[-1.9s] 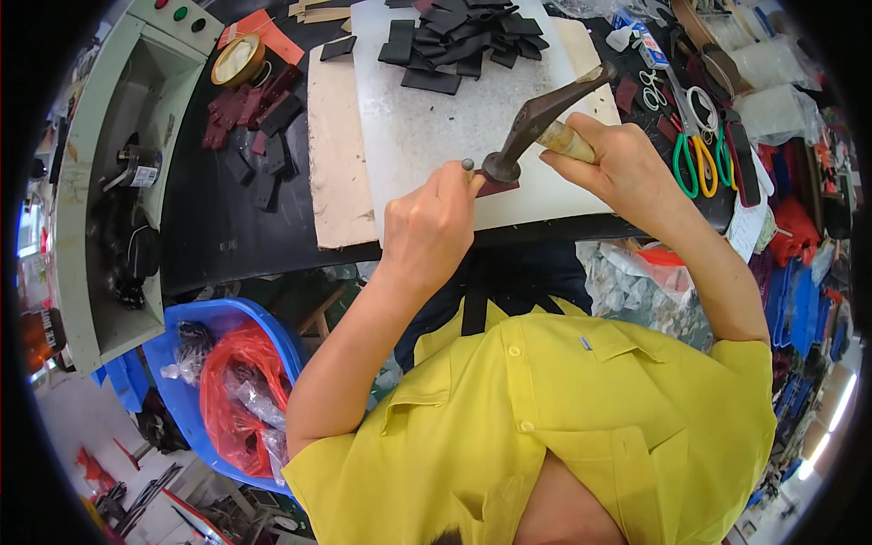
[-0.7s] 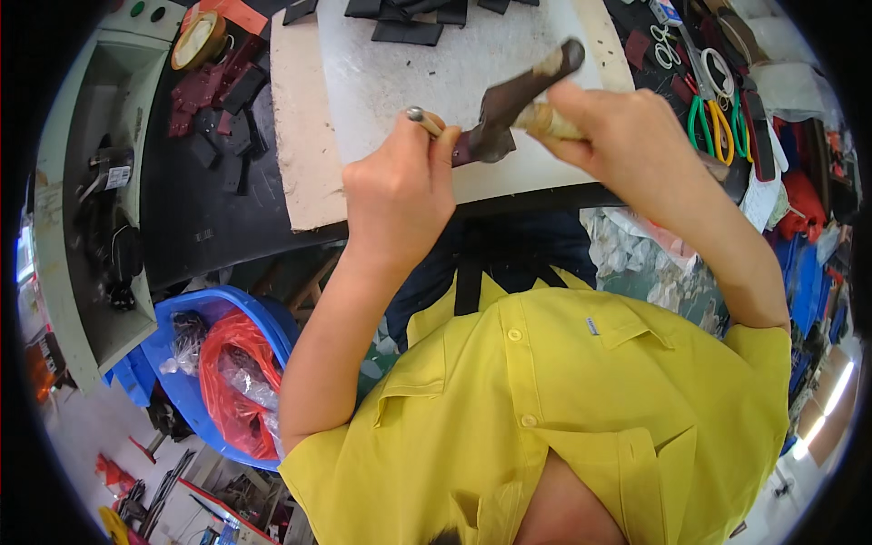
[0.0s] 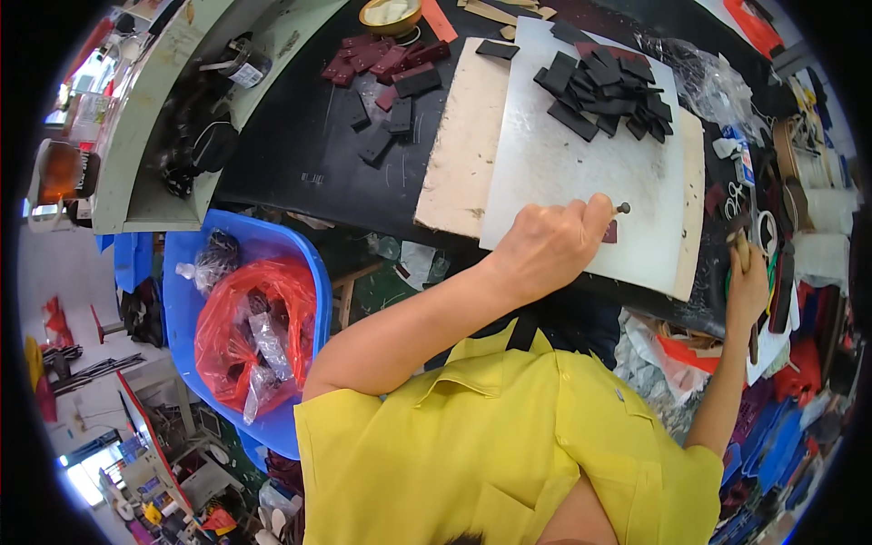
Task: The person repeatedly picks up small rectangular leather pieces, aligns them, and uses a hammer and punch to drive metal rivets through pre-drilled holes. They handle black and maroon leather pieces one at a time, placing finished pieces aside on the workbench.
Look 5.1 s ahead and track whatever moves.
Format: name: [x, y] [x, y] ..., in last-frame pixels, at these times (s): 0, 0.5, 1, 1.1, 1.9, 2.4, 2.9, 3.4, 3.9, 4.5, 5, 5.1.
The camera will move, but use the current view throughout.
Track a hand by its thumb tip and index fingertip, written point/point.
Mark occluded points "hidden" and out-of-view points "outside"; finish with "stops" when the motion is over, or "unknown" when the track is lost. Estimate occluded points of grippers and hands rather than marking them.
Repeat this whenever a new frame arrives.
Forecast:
slim metal punch: [614, 213] [545, 178] [386, 113] [402, 125] [554, 256] [539, 247] [540, 256] [533, 254] [535, 257] stops
maroon leather piece with holes: [608, 232] [584, 223] [660, 192] [660, 192] [660, 192] [660, 192] [660, 192] [660, 192] [660, 192] [657, 194] [610, 221] [603, 223]
black rectangular piece: hidden [589, 218] [400, 113] [432, 79] hidden hidden hidden hidden hidden hidden hidden hidden
black rectangular piece: hidden hidden hidden hidden [646, 243] [595, 228] [591, 226] [594, 227] [592, 227] [591, 227] [581, 229] hidden
left hand: [597, 221]/[584, 216] [561, 206]/[561, 180] [413, 116]/[405, 100] [428, 87]/[436, 66] [562, 227]/[579, 208] [569, 239]/[571, 192] [566, 240]/[578, 226] stops
right hand: [737, 245]/[746, 241] [591, 232]/[599, 226] [648, 125]/[648, 113] [611, 84]/[601, 74] [657, 255]/[658, 240] [613, 225]/[608, 223] [616, 219]/[620, 212] [610, 249]/[629, 194] [612, 246]/[615, 233] [656, 214]/[665, 198] [626, 222]/[620, 220] [614, 225]/[610, 223]

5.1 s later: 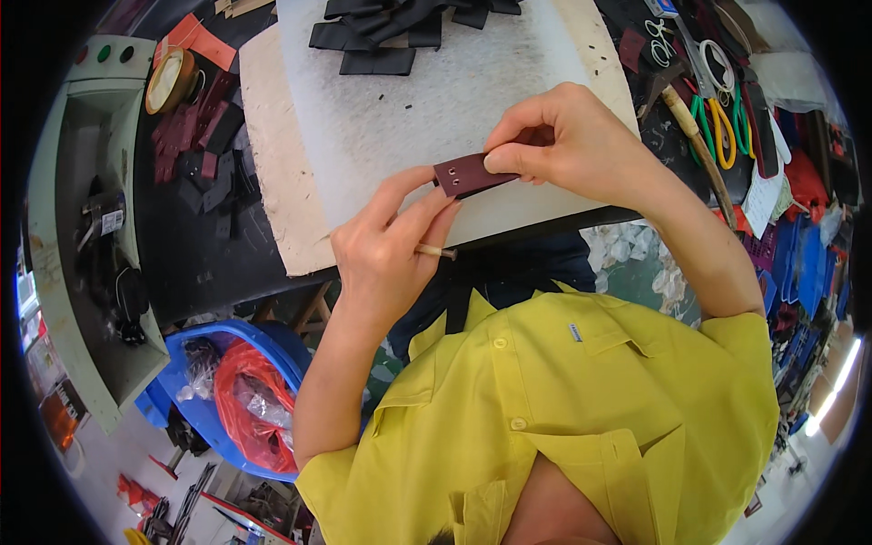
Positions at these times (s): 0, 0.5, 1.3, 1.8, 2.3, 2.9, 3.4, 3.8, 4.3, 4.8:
slim metal punch: [424, 248] [423, 249] [423, 251] [421, 251] [421, 247] [329, 192] [437, 144] [448, 150] [459, 156] [503, 143]
maroon leather piece with holes: [477, 173] [472, 176] [475, 174] [471, 177] [472, 177] [474, 177] [488, 177] [496, 175] stops
left hand: [449, 204]/[444, 189] [450, 207]/[449, 187] [445, 206]/[445, 191] [448, 206]/[445, 192] [444, 201]/[438, 189] [360, 182]/[357, 165] [457, 145]/[455, 144] [478, 153]/[464, 157] [490, 157]/[469, 169] [506, 158]/[487, 166]
right hand: [497, 162]/[495, 157] [497, 166]/[499, 159] [512, 135]/[512, 111] [515, 186]/[516, 172] [513, 186]/[522, 175] [512, 185]/[521, 176] [511, 188]/[522, 173] [512, 185]/[520, 169] [668, 110]/[686, 105] [791, 181]/[762, 107]

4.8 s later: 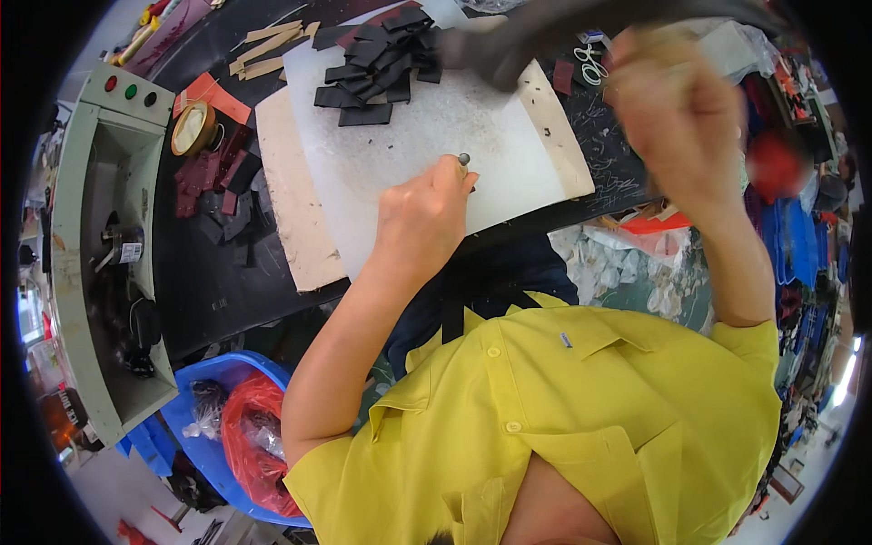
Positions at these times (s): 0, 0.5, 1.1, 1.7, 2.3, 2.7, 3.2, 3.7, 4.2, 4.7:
wooden-handled hammer: [640, 34] [522, 164] [526, 170] [666, 83] [508, 171] [511, 172] [510, 174] [632, 91] [482, 168] [482, 172]
slim metal punch: [463, 165] [451, 171] [421, 167] [459, 155] [426, 161] [382, 190] [396, 191] [433, 183] [412, 187] [388, 179]
left hand: [468, 177]/[453, 183] [460, 180]/[451, 182] [444, 169]/[433, 172] [470, 169]/[454, 175] [445, 164]/[436, 169] [399, 187]/[396, 187] [414, 195]/[406, 197] [435, 193]/[422, 197] [422, 189]/[413, 195] [405, 180]/[399, 183]
right hand: [617, 90]/[599, 64] [527, 181]/[550, 163] [535, 189]/[545, 168] [592, 51]/[594, 59] [526, 184]/[538, 164] [529, 186]/[541, 181] [533, 185]/[540, 169] [536, 93]/[545, 76] [507, 180]/[515, 161] [510, 183]/[516, 168]

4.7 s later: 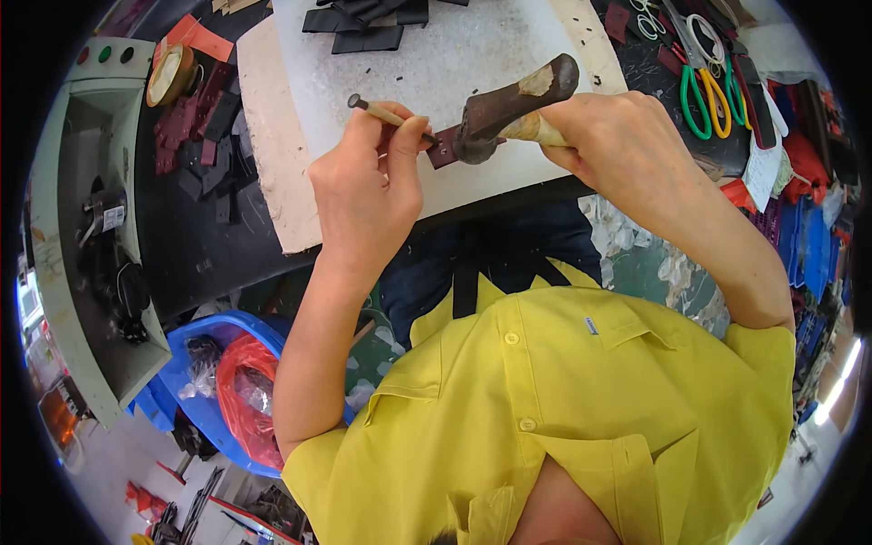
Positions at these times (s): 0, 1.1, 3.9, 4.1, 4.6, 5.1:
wooden-handled hammer: [529, 121] [691, 71] [677, 75] stops
slim metal punch: [391, 119] [441, 112] hidden hidden [300, 48] [318, 58]
black rectangular piece: hidden hidden outside outside [323, 9] [415, 15]
left hand: [413, 120]/[405, 123] [449, 129]/[432, 129] unknown
right hand: [551, 135]/[562, 118] [678, 66]/[685, 53] unknown

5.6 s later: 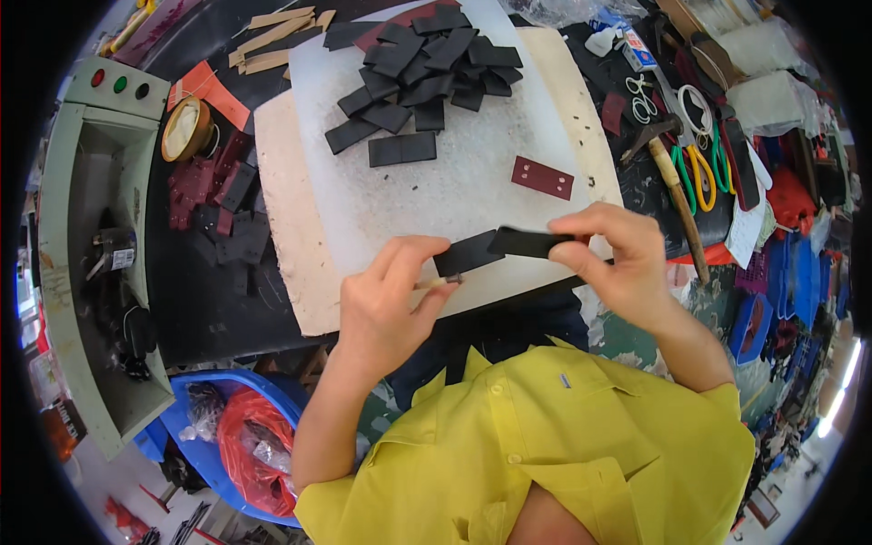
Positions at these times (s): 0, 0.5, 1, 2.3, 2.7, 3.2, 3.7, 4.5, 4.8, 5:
slim metal punch: [436, 282] [413, 300] [433, 303] [433, 302] [438, 308] [436, 301] [432, 302] [420, 290] [337, 230] [441, 217]
maroon leather piece with holes: [542, 177] [542, 177] [542, 177] [473, 257] [471, 257] [468, 258] [473, 255] stops
black rectangular piece: [531, 243] [472, 255] [472, 250] hidden hidden hidden hidden hidden hidden hidden
left hand: [448, 276]/[437, 241] [446, 285]/[423, 239] [441, 288]/[455, 271] [445, 284]/[449, 269] [448, 285]/[454, 266] [449, 283]/[453, 267] [440, 283]/[451, 267] [423, 271]/[421, 254] [327, 210]/[348, 196] [450, 217]/[446, 196]
right hand: [547, 259]/[542, 241] [495, 244]/[493, 237] [508, 231]/[514, 206] [496, 249]/[493, 245] [495, 250]/[495, 242] [493, 243]/[499, 228] [514, 264]/[517, 253] stops

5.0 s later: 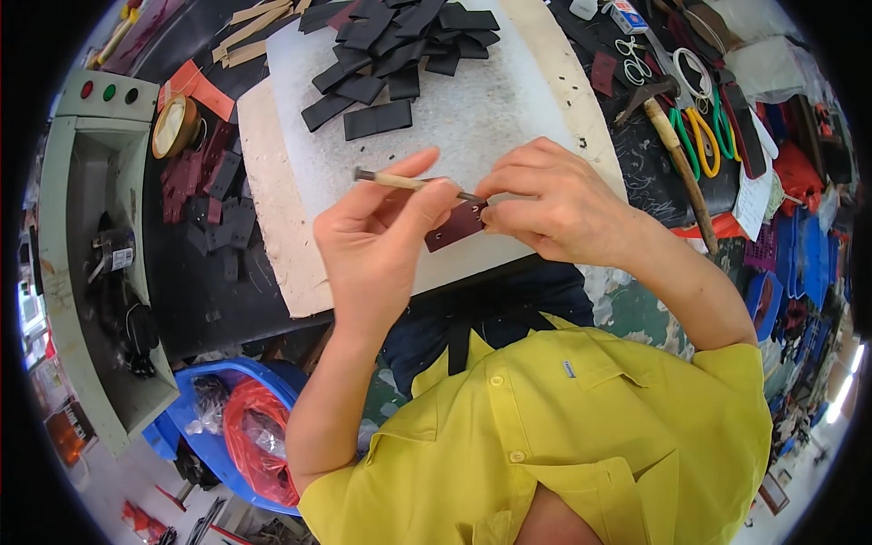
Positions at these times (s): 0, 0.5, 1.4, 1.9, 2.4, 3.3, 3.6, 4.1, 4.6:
wooden-handled hammer: [666, 132] [666, 132] [679, 137] [619, 169] [564, 216] [838, 210] [582, 197] [550, 220] [548, 222]
slim metal punch: [416, 184] [428, 203] [473, 204] [478, 198] [421, 194] [493, 180] [475, 183] [380, 224] [387, 228]
left hand: [424, 183]/[420, 163] [453, 202]/[443, 206] [478, 208]/[463, 221] [484, 210]/[465, 217] [440, 193]/[436, 193] [491, 192]/[470, 205] [484, 197]/[467, 204] [403, 216]/[403, 217] [404, 223]/[402, 227]
right hand: [500, 227]/[505, 220] [498, 230]/[504, 221] [657, 159]/[679, 142] [605, 197]/[646, 178] [567, 232]/[593, 208] [802, 165]/[764, 153] [581, 205]/[615, 187] [568, 227]/[583, 207] [574, 227]/[586, 210]

